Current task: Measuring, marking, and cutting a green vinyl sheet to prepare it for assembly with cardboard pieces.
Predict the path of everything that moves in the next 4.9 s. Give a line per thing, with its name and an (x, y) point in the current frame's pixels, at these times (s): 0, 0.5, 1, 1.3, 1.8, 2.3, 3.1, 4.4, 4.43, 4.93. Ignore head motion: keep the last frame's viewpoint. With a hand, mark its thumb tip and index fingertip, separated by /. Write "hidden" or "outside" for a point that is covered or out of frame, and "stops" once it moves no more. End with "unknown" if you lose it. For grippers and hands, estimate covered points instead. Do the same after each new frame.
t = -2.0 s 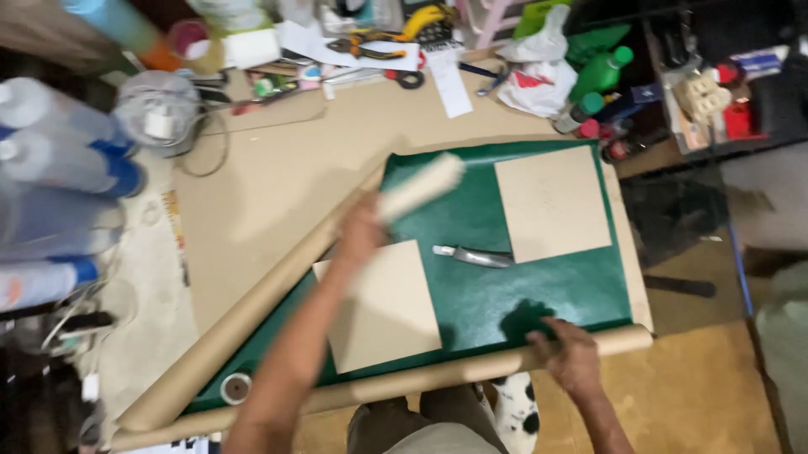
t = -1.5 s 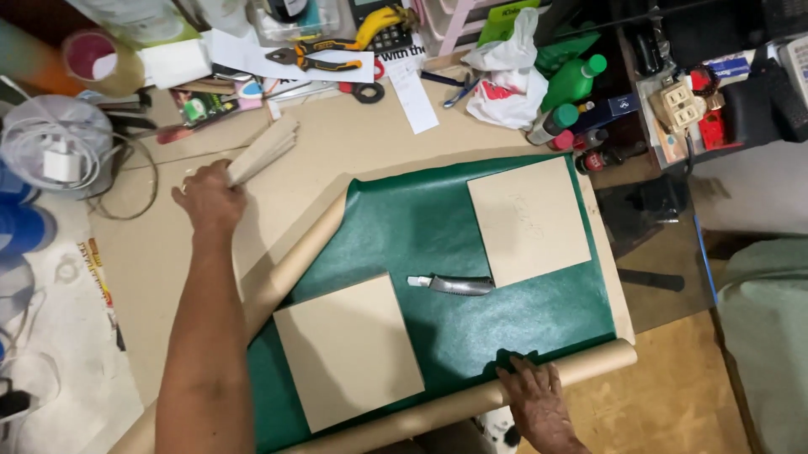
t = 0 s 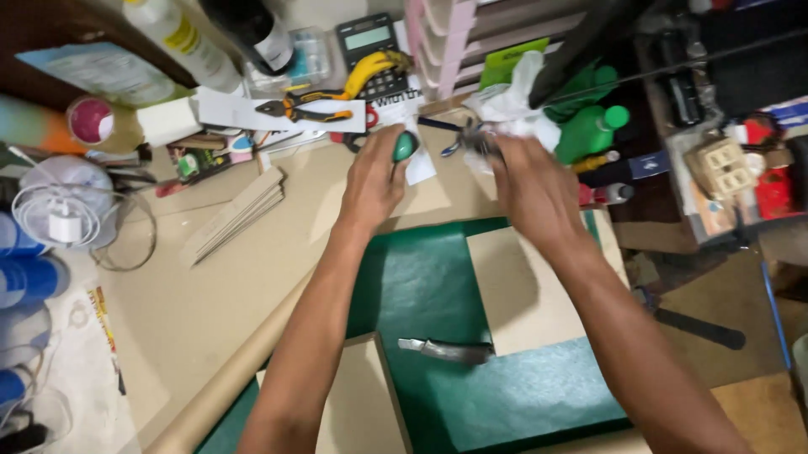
green vinyl sheet: (410, 315) (410, 315) (410, 315) (410, 315) (410, 315) (410, 315) (410, 315) (401, 305) (400, 304) (335, 322)
small bottle with teal cap: (401, 148) (438, 111) (432, 128) (423, 129) (410, 137) (424, 119) stops
small dark glass bottle: (477, 139) (459, 86) (467, 86) (467, 86) (467, 86) (467, 86) (467, 86) (467, 86) (467, 86) hidden
dark blue box: (645, 165) (645, 165) (599, 180) (563, 191) (447, 119) (462, 112) stops
small bottle with red cap: (586, 194) (586, 194) (586, 194) (586, 194) (586, 194) (586, 194) (522, 197) (396, 122) stops
small bottle with gray cap: (614, 194) (614, 194) (614, 194) (614, 194) (614, 194) (599, 188) (559, 198) (448, 140) stops
left hand: (404, 158)/(404, 126) (426, 130)/(440, 84) (432, 144)/(431, 98) (418, 147)/(425, 112) (404, 156)/(411, 123) (420, 146)/(392, 84) (501, 212)/(504, 185) (327, 280)/(319, 237) (318, 294)/(303, 251) (168, 387)/(125, 362)
right hand: (489, 159)/(492, 140) (458, 107)/(468, 62) (660, 178)/(644, 173) (595, 207)/(596, 181) (467, 125)/(450, 92) (607, 204)/(602, 178) (544, 202)/(555, 176) (585, 162)/(593, 178) (589, 164)/(593, 178) (551, 178)/(551, 157)

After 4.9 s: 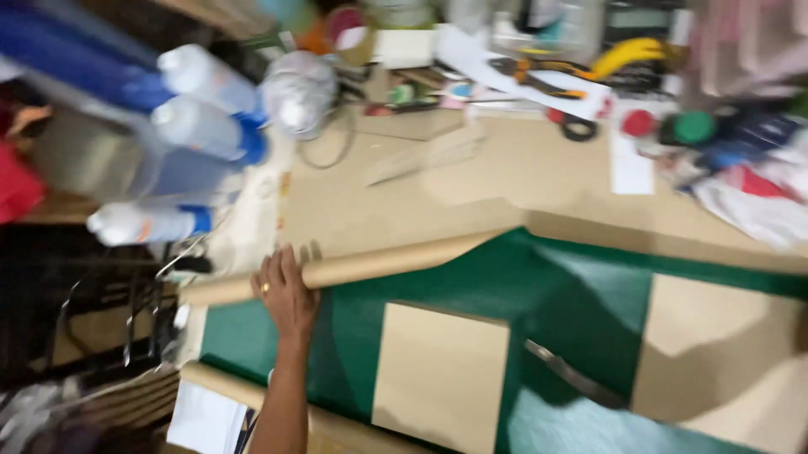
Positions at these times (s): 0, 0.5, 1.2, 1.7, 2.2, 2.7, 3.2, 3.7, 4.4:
green vinyl sheet: (461, 296) (454, 293) (467, 275) (479, 271) stops
green plastic bottle: outside outside outside outside outside outside (805, 168) (654, 77) (653, 66)
left hand: (306, 284)/(290, 248) (282, 224)/(294, 200) (288, 187)/(288, 184) (335, 226)/(322, 210) (401, 352)/(389, 319) (400, 346)/(384, 325) (468, 326)/(452, 293) (466, 320)/(450, 291) (468, 318)/(451, 290)
right hand: (788, 255)/(799, 231) outside outside (803, 260)/outside (758, 263)/(791, 241) outside outside (683, 79)/(682, 41) (664, 83)/(713, 36)

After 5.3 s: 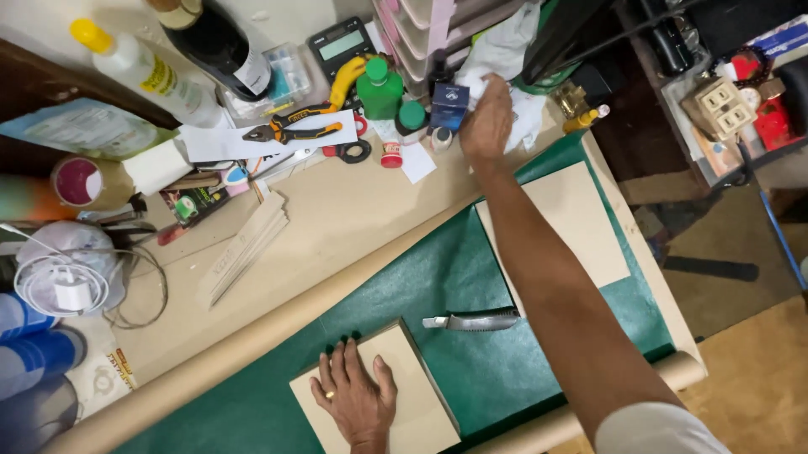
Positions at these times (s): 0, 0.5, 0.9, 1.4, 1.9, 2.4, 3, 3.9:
perfume bottle with black cap: (573, 98) (573, 98) (572, 97) (564, 98) (548, 119) (533, 124) (534, 119) (514, 254)
left hand: (377, 358)/(352, 344) (376, 357)/(351, 342) (378, 359)/(351, 343) (379, 359)/(352, 341) (375, 358)/(349, 339) (375, 361)/(349, 341) (378, 359)/(352, 339) (407, 389)/(346, 352)
right hand: (474, 110)/(484, 80) (483, 123)/(506, 111) (589, 94)/(594, 72) (560, 98)/(609, 55) (575, 133)/(610, 96) (501, 160)/(539, 105) (508, 155)/(537, 109) (533, 236)/(517, 238)

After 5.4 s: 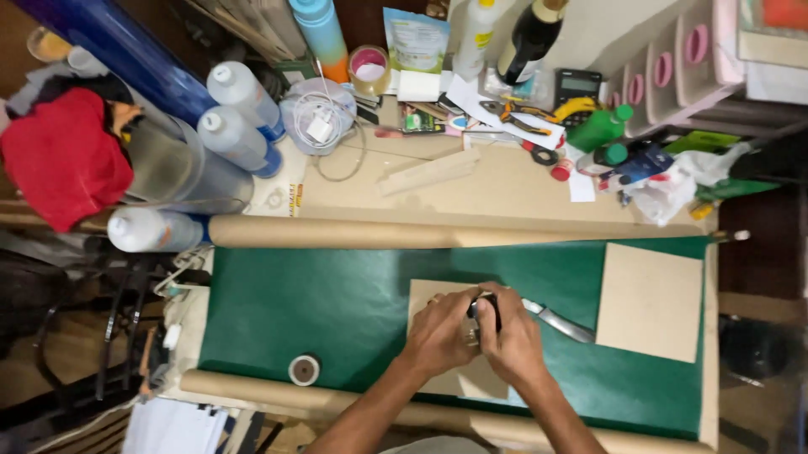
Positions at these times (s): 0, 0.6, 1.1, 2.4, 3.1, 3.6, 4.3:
green vinyl sheet: (448, 271) (448, 271) (448, 271) (448, 271) (448, 271) (448, 271) (480, 269)
perfume bottle with black cap: (480, 315) (407, 131) (392, 101) (397, 91) stops
small yellow bottle: (703, 209) (703, 209) (703, 209) (707, 207) (543, 156) (575, 137) (575, 137)
left hand: (484, 334)/(483, 287) (425, 146)/(405, 119) (411, 116)/(398, 90) (491, 303)/(495, 288) (483, 316)/(491, 292) (487, 273)/(477, 254) (425, 216)/(422, 189)
right hand: (484, 303)/(482, 287) (544, 299)/(558, 285) (593, 352)/(602, 343) (702, 204)/(721, 208) (554, 167)/(553, 149) (598, 240)/(602, 231) (635, 228)/(624, 232)

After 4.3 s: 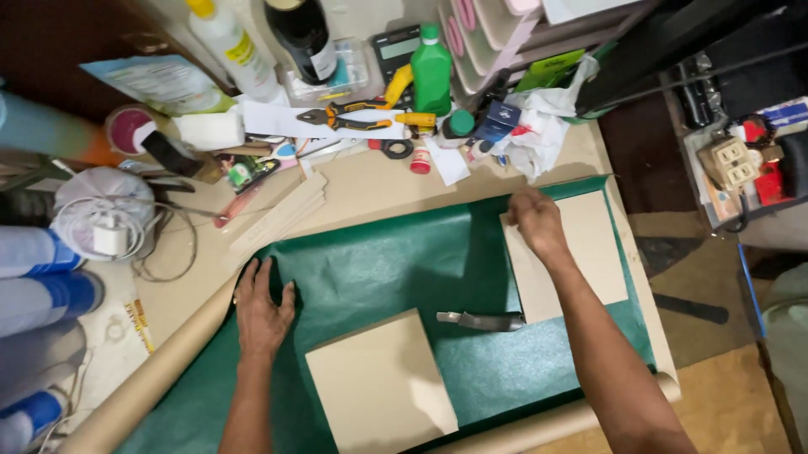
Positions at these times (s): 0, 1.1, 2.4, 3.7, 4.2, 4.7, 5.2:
bundle of cardboard strips: (280, 214) (280, 214) (315, 280) (267, 407) stops
green vinyl sheet: (391, 290) (375, 301) (365, 329) (405, 296) (398, 271) (420, 271) (420, 271)
square cardboard piece: (568, 256) (568, 256) (568, 256) (568, 256) (568, 256) (570, 233) (574, 218)
left hand: (288, 283)/(268, 257) (254, 290)/(255, 278) (292, 328)/(294, 279) (188, 317)/(191, 299) (205, 273)/(196, 266) (510, 418)/(508, 374) (548, 383)/(533, 347)
right hand: (514, 200)/(507, 206) (404, 426)/(401, 439) (477, 401)/(476, 389) (645, 311)/(635, 310) (643, 287)/(637, 288) (576, 293)/(580, 273) (581, 276)/(583, 255)

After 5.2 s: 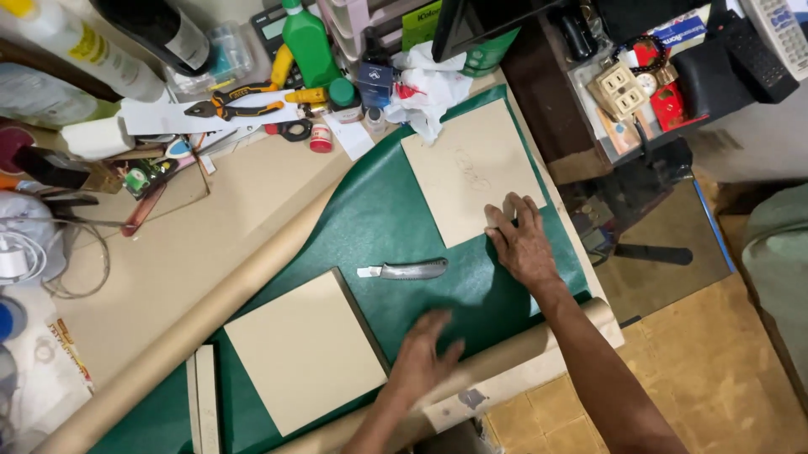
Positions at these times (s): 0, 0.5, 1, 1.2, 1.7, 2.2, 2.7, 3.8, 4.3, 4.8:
green vinyl sheet: (347, 252) (347, 252) (347, 252) (347, 252) (347, 252) (347, 252) (347, 252) (347, 252) (347, 252) (293, 263)
square cardboard piece: (473, 174) (472, 170) (487, 223) (507, 270) (525, 299) (522, 298) (523, 302) stops
square cardboard piece: hidden hidden (473, 176) (473, 176) (473, 176) (473, 176) (473, 176) (474, 170) (470, 171) (452, 178)
left hand: (461, 344)/(448, 311) (450, 238)/(428, 226) (462, 273)/(455, 270) (475, 325)/(471, 322) (492, 361)/(494, 364) (491, 358)/(490, 355) (495, 366)/(492, 361) (455, 242)/(451, 229) (376, 240)/(357, 237) (195, 270)/(156, 252)
right hand: (487, 233)/(487, 211) (541, 199)/(541, 185) (550, 240)/(552, 226) (576, 294)/(571, 283) (591, 323)/(590, 311) (592, 314)/(588, 306) (596, 324)/(590, 314) (520, 219)/(529, 198) (517, 212)/(524, 194) (413, 292)/(407, 278)

